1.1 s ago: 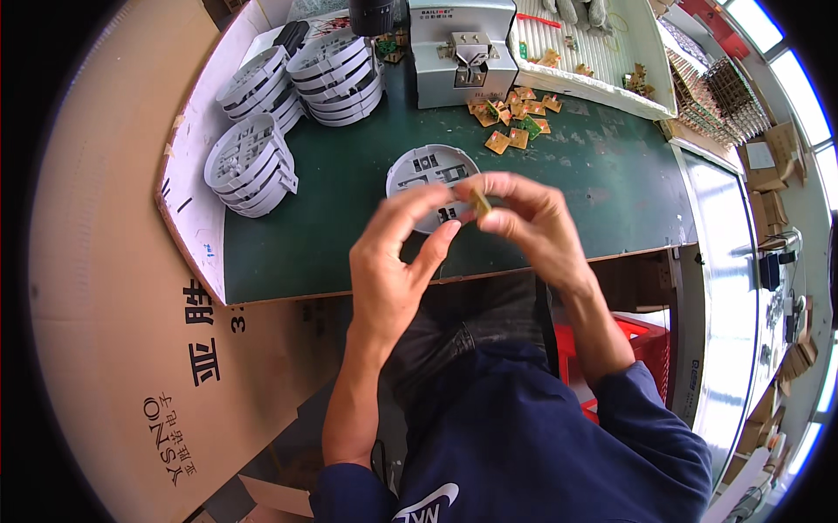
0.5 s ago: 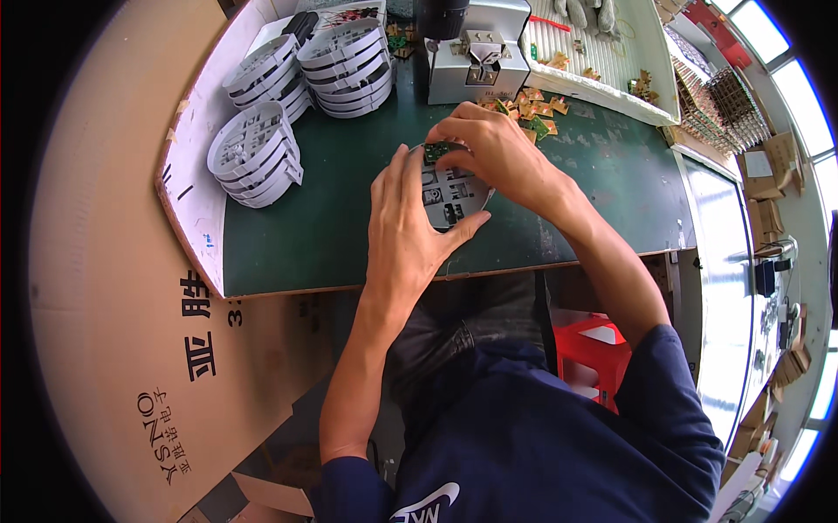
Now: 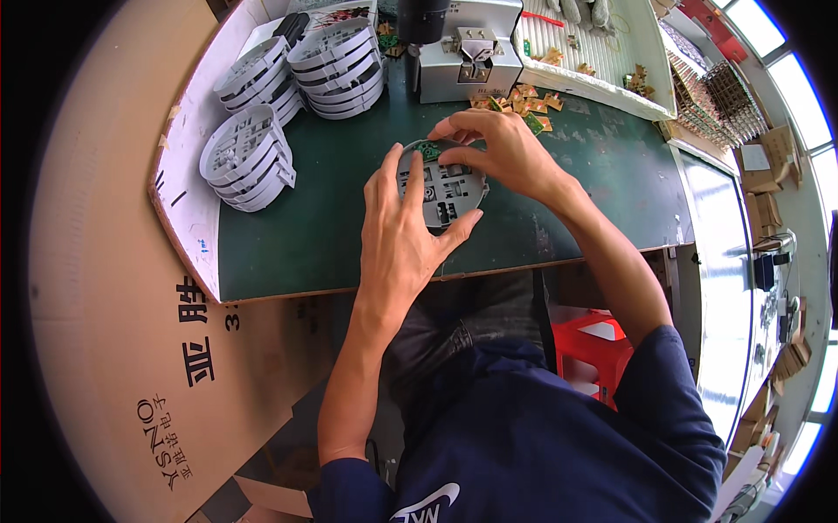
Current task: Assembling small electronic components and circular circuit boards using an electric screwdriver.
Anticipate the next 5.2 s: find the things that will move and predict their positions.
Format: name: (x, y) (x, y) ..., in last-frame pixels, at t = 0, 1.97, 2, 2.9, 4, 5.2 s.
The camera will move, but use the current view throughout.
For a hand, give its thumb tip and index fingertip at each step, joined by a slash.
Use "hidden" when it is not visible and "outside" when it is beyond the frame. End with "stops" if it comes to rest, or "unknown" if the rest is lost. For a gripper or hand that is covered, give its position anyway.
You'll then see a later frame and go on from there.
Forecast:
round gray plastic housing: (440, 184) (439, 185) (440, 184) (356, 186) (430, 218) (415, 210)
small green and tan circuit board: (429, 152) (431, 153) (431, 153) hidden (430, 184) (474, 213)
black electric screwdriver: (422, 18) (521, 28) (524, 28) (513, 21) (357, 20) (357, 20)
left hand: (470, 215)/(416, 156) (472, 214)/(418, 158) (472, 215)/(417, 158) (276, 187)/(381, 144) (453, 260)/(392, 152) (448, 223)/(452, 206)
right hand: (443, 160)/(439, 137) outside outside outside (456, 186)/(419, 179) (472, 237)/(460, 194)

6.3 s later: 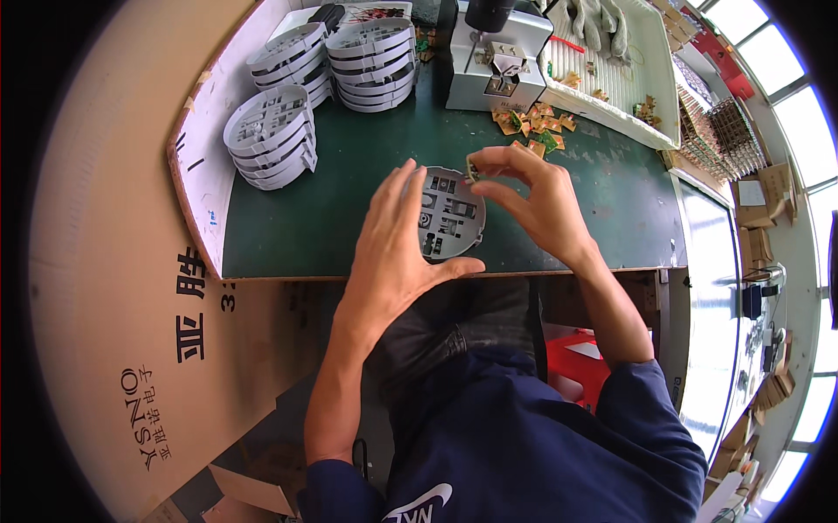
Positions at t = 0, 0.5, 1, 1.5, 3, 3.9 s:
round gray plastic housing: (443, 213) (444, 210) (444, 210) (445, 210) (456, 202) hidden
small green and tan circuit board: (471, 173) (444, 175) stops
black electric screwdriver: (490, 13) (490, 13) (490, 13) hidden (505, 71) (487, 82)
left hand: (467, 254)/(421, 167) (473, 243)/(424, 172) (475, 242)/(428, 181) (464, 238)/(426, 179) (474, 236)/(435, 176) unknown
right hand: (479, 190)/(472, 160) (451, 188)/(451, 162) (454, 191)/(451, 163) (485, 122)/(482, 85) (485, 12)/outside (454, 41)/(443, 24)

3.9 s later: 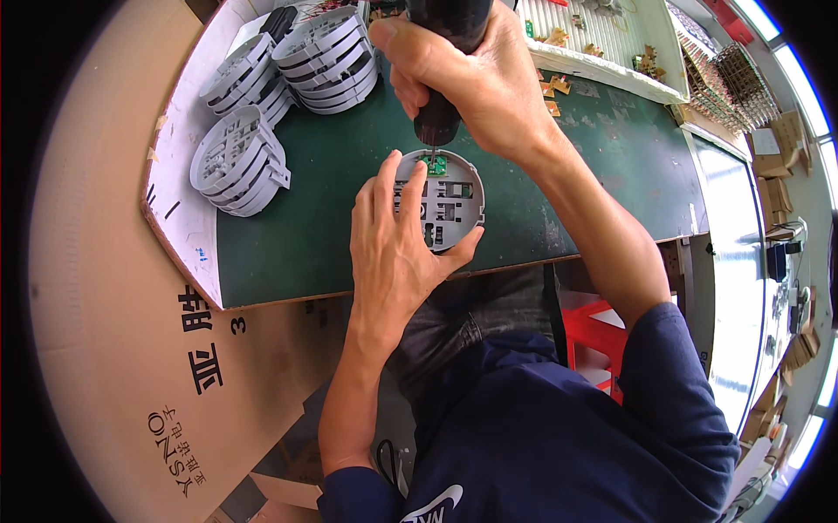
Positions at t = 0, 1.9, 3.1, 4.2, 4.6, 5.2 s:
round gray plastic housing: hidden (735, 220) (754, 340) stops
black electric screwdriver: (445, 59) outside stops
round gray plastic housing: (228, 149) (300, 162) (397, 201) (414, 202) (454, 193) (454, 193)
small green and tan circuit board: (502, 127) (502, 127) (526, 120) (511, 155) (520, 170) (500, 197)
right hand: (373, 26)/(368, 7) (747, 226)/(744, 217) (532, 110)/(531, 103) (516, 171)/(505, 137) (519, 190)/(503, 152) (502, 214)/(481, 180)

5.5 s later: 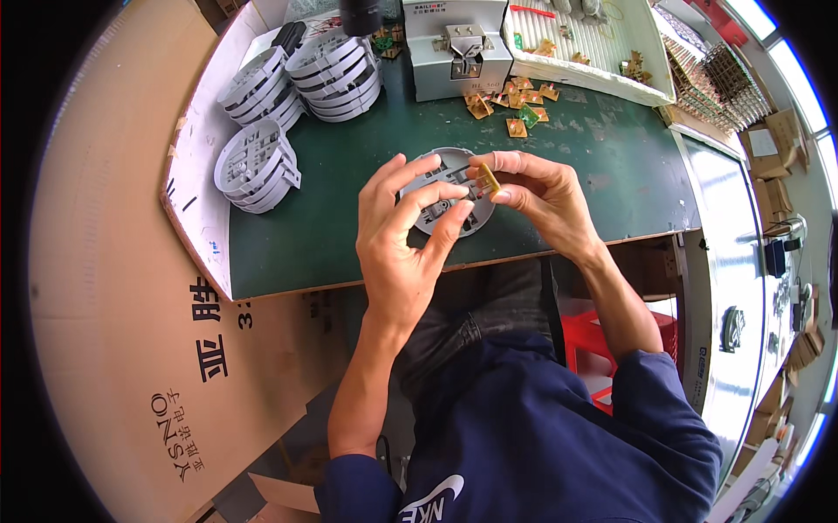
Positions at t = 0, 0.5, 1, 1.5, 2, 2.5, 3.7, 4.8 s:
black electric screwdriver: (361, 14) (361, 14) (361, 14) (361, 14) (361, 14) (361, 14) (442, 36) hidden
small green and tan circuit board: (488, 179) (469, 168) (436, 164) (436, 160) (442, 159) (440, 155) (440, 155) (450, 166)
left hand: (465, 206)/(458, 192) (461, 209)/(426, 171) (482, 223)/(421, 156) (480, 221)/(425, 164) (488, 223)/(426, 165) (486, 219)/(426, 164) (470, 227)/(410, 140) (461, 241)/(412, 136)
right hand: (490, 200)/(474, 163) (477, 189)/(463, 157) (448, 173)/(428, 148) (456, 167)/(443, 144) (458, 164)/(448, 151) outside outside (479, 158)/(440, 158)

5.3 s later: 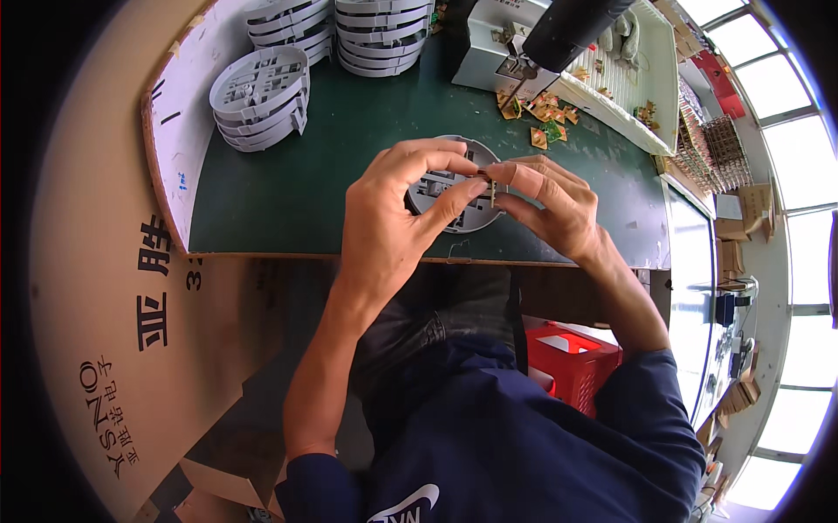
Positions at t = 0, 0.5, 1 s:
small green and tan circuit board: (491, 191) (455, 203) (453, 201)
left hand: (474, 188)/(460, 165) (435, 167)/(434, 156) (429, 179)/(430, 161)
right hand: (493, 202)/(496, 164) (475, 197)/(474, 164) (460, 225)/(459, 191)

